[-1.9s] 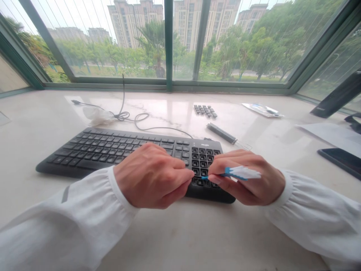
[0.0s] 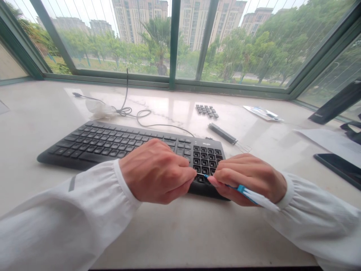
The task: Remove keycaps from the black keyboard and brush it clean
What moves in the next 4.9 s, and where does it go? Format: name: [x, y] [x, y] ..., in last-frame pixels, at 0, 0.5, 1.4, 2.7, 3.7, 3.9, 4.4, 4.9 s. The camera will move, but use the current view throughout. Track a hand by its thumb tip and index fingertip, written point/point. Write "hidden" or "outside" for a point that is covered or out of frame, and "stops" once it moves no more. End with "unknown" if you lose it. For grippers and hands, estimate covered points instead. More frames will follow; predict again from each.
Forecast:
small blue and white cleaning brush: [243, 190] [243, 181] [248, 164] [250, 168] [220, 165] [219, 168] [216, 170] [216, 175]
left hand: [189, 177]/[183, 180] [191, 177]/[187, 178] [196, 173]/[188, 176] [196, 169]/[183, 180] [195, 170]/[187, 172] [195, 170]/[187, 173] [193, 170]/[188, 172] [191, 167]/[189, 171]
right hand: [212, 179]/[228, 193] [213, 174]/[227, 187] [218, 163]/[226, 173] [218, 166]/[226, 175] [210, 174]/[212, 174] [210, 174]/[212, 174] [211, 175]/[209, 175] [219, 173]/[209, 176]

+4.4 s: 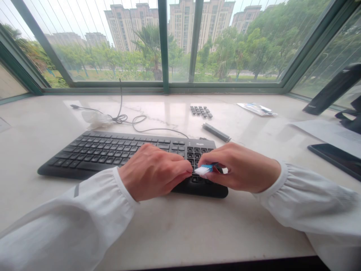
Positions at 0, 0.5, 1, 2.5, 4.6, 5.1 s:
small blue and white cleaning brush: [209, 169] [209, 174] [208, 180] [218, 176] [217, 151] [218, 150]
left hand: [186, 171]/[182, 174] [184, 169]/[183, 172] [181, 171]/[180, 177] [178, 171]/[180, 178] [186, 175]/[180, 180] unknown
right hand: [204, 174]/[202, 175] [212, 172]/[203, 176] [212, 175]/[206, 179] [220, 173]/[203, 181] [216, 153]/[209, 153] [215, 152]/[208, 151]

